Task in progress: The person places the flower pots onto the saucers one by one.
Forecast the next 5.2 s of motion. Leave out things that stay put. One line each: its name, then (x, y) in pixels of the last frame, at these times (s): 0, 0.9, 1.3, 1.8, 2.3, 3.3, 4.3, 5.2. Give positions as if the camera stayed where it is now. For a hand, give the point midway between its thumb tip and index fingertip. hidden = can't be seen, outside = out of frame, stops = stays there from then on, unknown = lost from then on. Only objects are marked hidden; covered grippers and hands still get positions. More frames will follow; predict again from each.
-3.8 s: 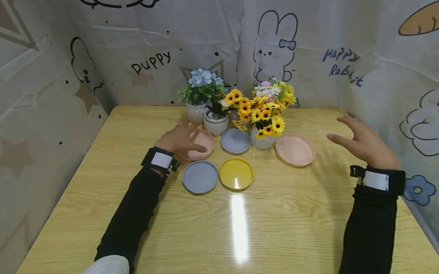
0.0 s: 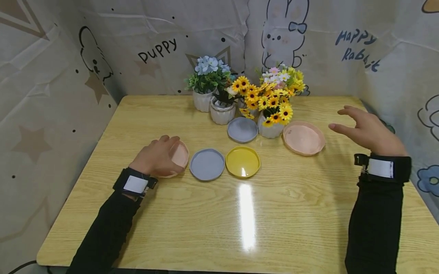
left hand: (178, 153) (179, 154) (178, 142) (187, 122) (190, 114) (189, 110) (193, 100) (199, 107)

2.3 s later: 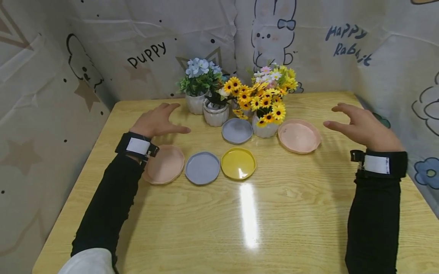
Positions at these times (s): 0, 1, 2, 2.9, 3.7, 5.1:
white pot of blue flowers: (199, 88) (199, 88) (199, 88) (199, 90) (198, 91) (180, 94)
left hand: (182, 118) (182, 113) (186, 103) (192, 110) (196, 108) (176, 110)

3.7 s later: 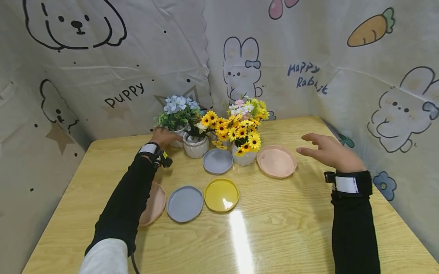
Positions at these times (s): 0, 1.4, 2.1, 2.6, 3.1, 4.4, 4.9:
white pot of blue flowers: (178, 122) (159, 127) (139, 149) (132, 165) (131, 176) (133, 188) (134, 188)
left hand: (177, 138) (156, 142) (144, 169) (136, 173) (134, 184) (130, 208) (133, 199)

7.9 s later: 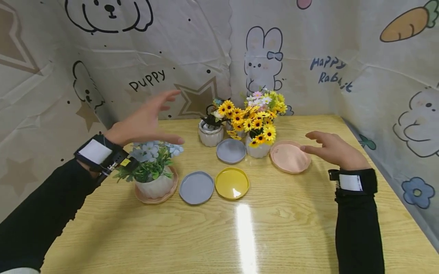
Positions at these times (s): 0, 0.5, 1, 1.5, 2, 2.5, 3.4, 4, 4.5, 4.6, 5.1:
white pot of mixed roses: (211, 129) (211, 129) (211, 129) (211, 129) (211, 129) (212, 129) (213, 130) (210, 120) (205, 116) (205, 116) (201, 115)
left hand: (178, 117) (200, 117) (209, 108) (206, 111) (211, 120) (214, 122) (214, 125) (211, 118) (205, 114) (204, 113) (203, 117)

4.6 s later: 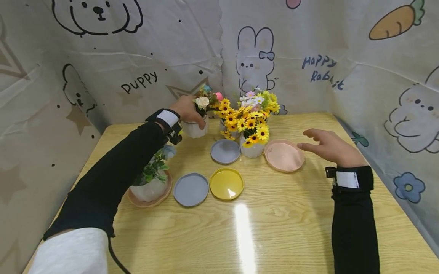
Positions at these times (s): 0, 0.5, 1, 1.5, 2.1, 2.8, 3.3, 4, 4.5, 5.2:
white pot of mixed roses: (198, 117) (194, 116) (196, 130) (198, 146) (194, 167) (193, 179) (193, 181) (192, 184) stops
left hand: (198, 114) (196, 119) (197, 126) (200, 148) (196, 167) (193, 178) (194, 180) (193, 182) (193, 180) (184, 148)

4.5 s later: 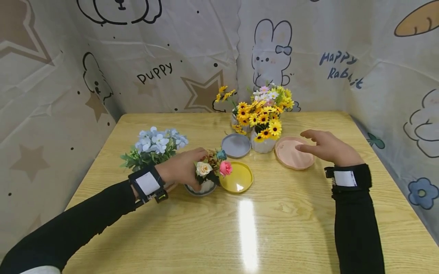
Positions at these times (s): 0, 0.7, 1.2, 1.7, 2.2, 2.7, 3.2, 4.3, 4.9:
left hand: (204, 172) (197, 140) (154, 109) (128, 107) (138, 113) (139, 116) (141, 121) (132, 134) (130, 134)
right hand: (290, 141) (279, 141) (275, 137) (264, 133) (255, 133) (254, 127) (254, 131) (255, 132) (251, 134)

